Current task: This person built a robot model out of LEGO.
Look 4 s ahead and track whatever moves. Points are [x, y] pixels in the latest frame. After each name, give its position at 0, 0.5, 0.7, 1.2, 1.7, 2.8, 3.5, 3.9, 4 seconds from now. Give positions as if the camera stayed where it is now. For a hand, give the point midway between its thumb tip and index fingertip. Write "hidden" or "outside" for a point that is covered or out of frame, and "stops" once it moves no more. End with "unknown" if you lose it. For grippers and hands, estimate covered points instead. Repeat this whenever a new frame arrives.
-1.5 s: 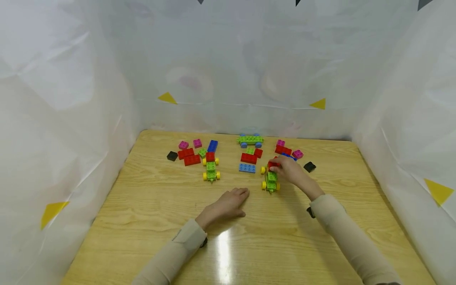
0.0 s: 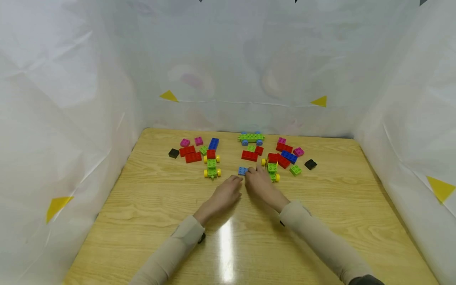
light blue 2x4 LEGO brick: [245, 171] [239, 188] [236, 192] [237, 197] stops
left hand: [244, 186] [238, 186] [236, 192] [235, 199] [235, 200] [235, 199] [212, 170] [196, 155] [197, 157]
right hand: [249, 179] [243, 195] [241, 200] stops

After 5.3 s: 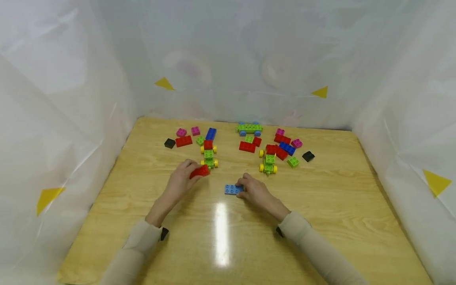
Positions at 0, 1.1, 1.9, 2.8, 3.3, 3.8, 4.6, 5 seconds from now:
red 2x4 LEGO brick: [200, 171] [227, 187] stops
red 2x4 LEGO brick: [281, 154] [281, 154] [281, 154] [281, 154] [281, 154] [280, 152] [285, 146] [288, 143]
left hand: [204, 173] [231, 188] stops
right hand: [238, 192] [239, 191] [238, 191] [239, 190] [262, 172] [286, 152] [287, 147] [290, 144]

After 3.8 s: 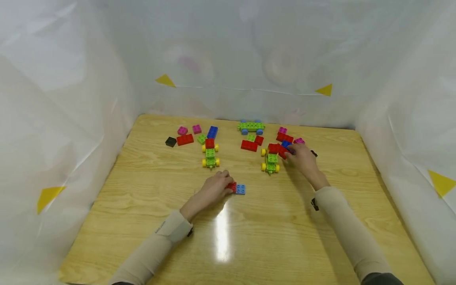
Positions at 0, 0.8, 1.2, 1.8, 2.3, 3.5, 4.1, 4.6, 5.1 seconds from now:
red 2x4 LEGO brick: [283, 151] [287, 145] [291, 143] [251, 181] [244, 186] [242, 187] [243, 188] stops
right hand: [289, 152] [289, 146] [293, 144] [253, 181] [246, 187] [241, 188] [242, 189] [263, 176] [297, 159]

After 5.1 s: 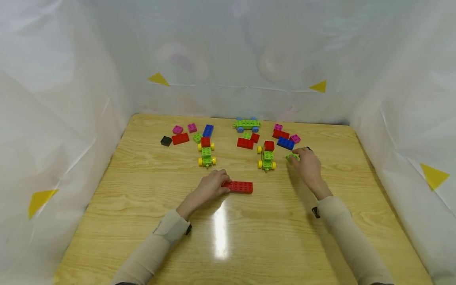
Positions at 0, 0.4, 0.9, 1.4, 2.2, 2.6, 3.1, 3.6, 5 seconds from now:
lime green 2x2 LEGO brick: [291, 157] [291, 156] [294, 155] [264, 156] [238, 185] stops
right hand: [293, 156] [294, 157] [295, 155] [266, 158] [239, 184] [239, 186] [239, 185] [239, 186] [282, 151]

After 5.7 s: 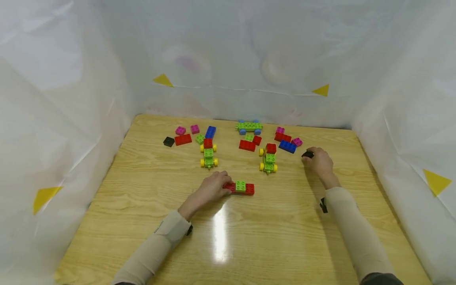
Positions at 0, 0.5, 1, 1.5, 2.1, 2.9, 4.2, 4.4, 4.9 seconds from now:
black square LEGO piece: [308, 154] [305, 158] [268, 173] [255, 186] [255, 186] [255, 187] hidden hidden hidden
left hand: [234, 189] [236, 187] [242, 187] [242, 187] [242, 187] [242, 187] [235, 184] [218, 172] [193, 144]
right hand: [308, 154] [305, 158] [269, 173] [255, 187] [255, 188] [255, 188] [239, 188] stops

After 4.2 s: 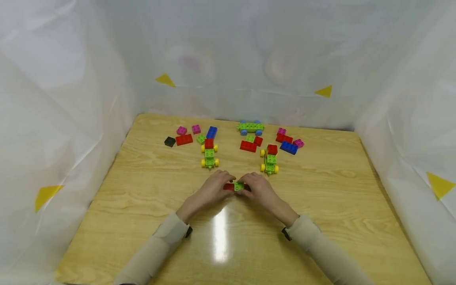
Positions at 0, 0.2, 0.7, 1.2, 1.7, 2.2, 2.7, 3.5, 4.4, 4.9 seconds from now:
lime green 2x2 LEGO brick: [201, 139] [201, 139] [201, 139] [202, 139] [200, 140] [214, 163] [235, 189] stops
left hand: [236, 185] [219, 172] [194, 144] [205, 140] [203, 140] [221, 164] [240, 190] [237, 189] stops

